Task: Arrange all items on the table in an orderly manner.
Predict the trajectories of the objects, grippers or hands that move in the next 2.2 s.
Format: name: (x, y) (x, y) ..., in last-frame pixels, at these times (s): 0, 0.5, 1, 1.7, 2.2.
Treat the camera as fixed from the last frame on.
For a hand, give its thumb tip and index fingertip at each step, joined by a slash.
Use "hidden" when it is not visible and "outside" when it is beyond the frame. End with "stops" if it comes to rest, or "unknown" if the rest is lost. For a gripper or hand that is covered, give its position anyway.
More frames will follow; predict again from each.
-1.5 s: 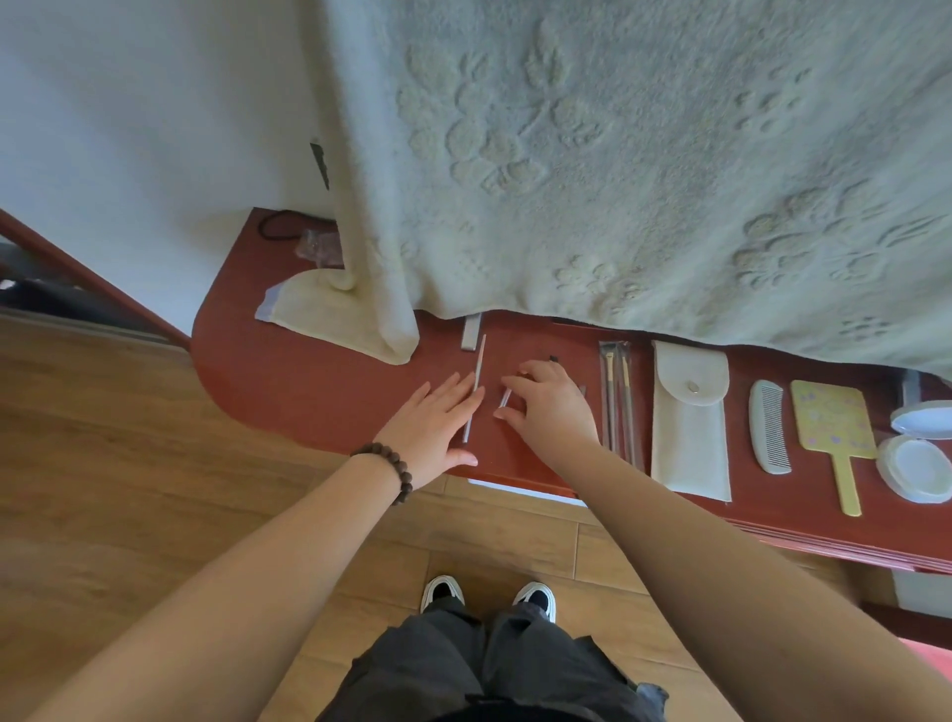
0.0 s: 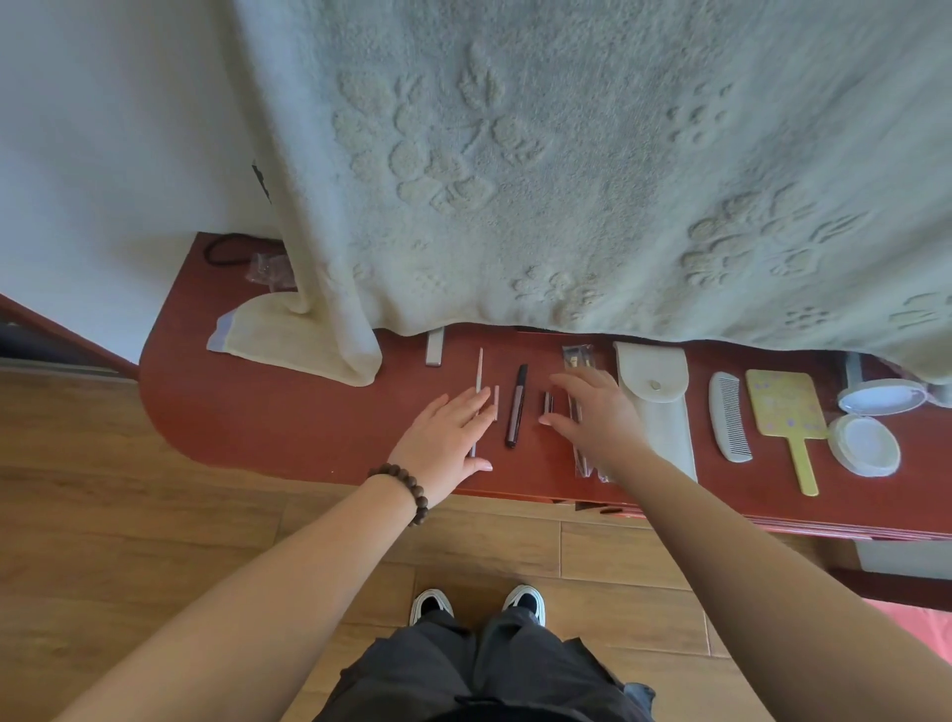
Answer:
left hand: (494, 455)/(498, 393) (503, 436)/(531, 397) (512, 440)/(527, 396) (527, 445)/(537, 401) (523, 448)/(530, 402)
right hand: (544, 414)/(550, 376) (533, 418)/(537, 387) (535, 422)/(536, 390) (632, 432)/(638, 393) (628, 450)/(642, 404)

